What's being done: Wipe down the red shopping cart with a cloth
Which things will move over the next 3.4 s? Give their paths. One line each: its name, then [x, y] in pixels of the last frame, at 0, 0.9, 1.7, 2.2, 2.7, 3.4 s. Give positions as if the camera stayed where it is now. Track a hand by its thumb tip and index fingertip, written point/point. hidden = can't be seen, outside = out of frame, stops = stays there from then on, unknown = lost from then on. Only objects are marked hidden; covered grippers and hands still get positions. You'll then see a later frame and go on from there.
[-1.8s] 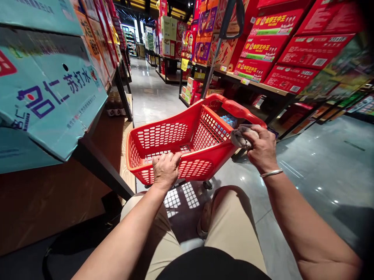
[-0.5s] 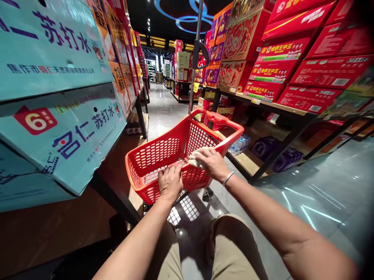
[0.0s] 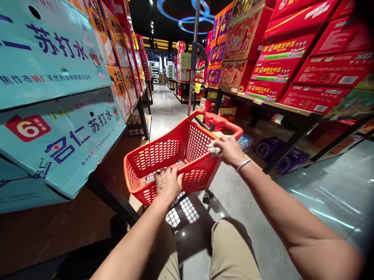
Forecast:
off-white cloth: [203, 154] [221, 142] [216, 172] [222, 153] [226, 136] [234, 135]
left hand: [181, 174]/[177, 168] [197, 162]/[196, 163] [197, 162]/[196, 163] [198, 163]/[196, 162] [197, 163]/[197, 163] [202, 161]/[198, 163]

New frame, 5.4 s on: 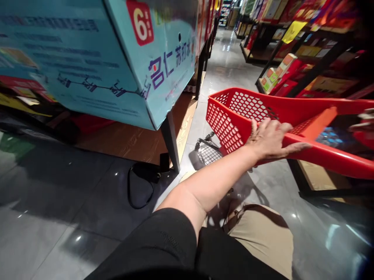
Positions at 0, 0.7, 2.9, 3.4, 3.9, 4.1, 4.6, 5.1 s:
red shopping cart: [275, 128] [278, 125] [285, 125] [289, 123] [297, 131] [303, 132] [302, 134] [298, 136]
off-white cloth: hidden outside [292, 123] [303, 118] outside outside [340, 145] outside
left hand: [304, 146]/[293, 131] [335, 167]/[298, 153] [320, 162]/[304, 149] [310, 158]/[296, 143] [298, 148]/[297, 137] [291, 141]/[291, 135] [311, 142]/[304, 131] [296, 127]/[273, 123]

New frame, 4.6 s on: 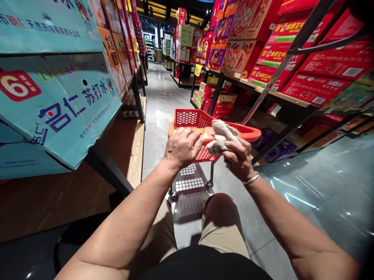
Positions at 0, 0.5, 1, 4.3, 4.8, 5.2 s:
red shopping cart: [200, 137] [201, 138] [201, 138] [186, 136] stops
off-white cloth: [221, 137] [243, 136] [252, 132] outside outside [284, 30]
left hand: [203, 141]/[202, 134] [195, 134]/[187, 134] [187, 129]/[187, 125] [222, 157]/[218, 143] [221, 154]/[218, 142] [220, 153]/[216, 140]
right hand: [223, 154]/[221, 154] [245, 146]/[247, 140] [254, 137]/[257, 132] outside outside [289, 29]/[295, 26]

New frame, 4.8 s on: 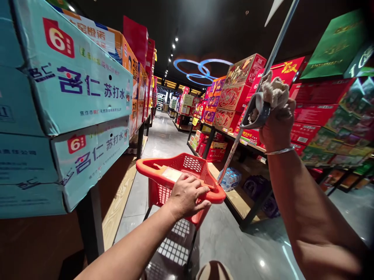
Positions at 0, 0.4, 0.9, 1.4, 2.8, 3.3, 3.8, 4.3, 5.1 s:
red shopping cart: [182, 183] [180, 185] [182, 181] [184, 180] [186, 176] [189, 181] [190, 185] stops
off-white cloth: [273, 93] [243, 123] [220, 177] [209, 198] [208, 186] [197, 185] [181, 189] [192, 185] [188, 189]
left hand: [211, 204]/[209, 191] [211, 203]/[208, 189] [208, 202]/[202, 187] [196, 200]/[199, 187] [198, 198]/[192, 192] [175, 186]/[170, 185] [169, 185]/[166, 181] [170, 185]/[170, 173] [177, 187]/[177, 188]
right hand: [261, 104]/[275, 103] [245, 124]/[249, 122] [219, 183]/[222, 181] [214, 205]/[210, 198] [206, 192]/[206, 182] [202, 187]/[195, 180] [187, 189]/[181, 182] [198, 188]/[194, 182] [193, 193]/[190, 183]

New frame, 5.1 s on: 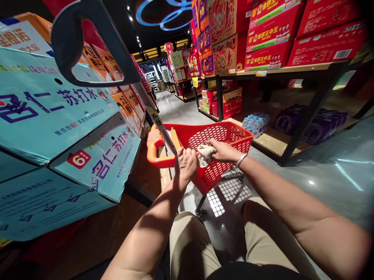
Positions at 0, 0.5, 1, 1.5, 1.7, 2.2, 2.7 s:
off-white cloth: [205, 153] [226, 151] [199, 157] [248, 143] [233, 148] [224, 151] [210, 154]
left hand: [193, 156]/[194, 157] [197, 161]/[193, 158] [196, 162]/[193, 159] [197, 162]/[193, 159] [196, 161]/[193, 159] [197, 163]/[201, 152] [203, 157]/[201, 157]
right hand: [212, 155]/[205, 147] [230, 149]/[225, 148] [205, 160]/[195, 152] [253, 144]/[247, 139] [239, 148]/[232, 143] [229, 151]/[224, 148] [216, 157]/[207, 151]

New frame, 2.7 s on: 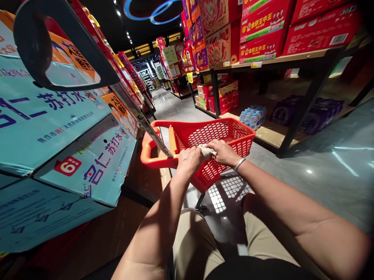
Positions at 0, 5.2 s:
off-white cloth: [207, 151] [221, 182]
right hand: [213, 153]/[204, 148] [218, 181]/[213, 182]

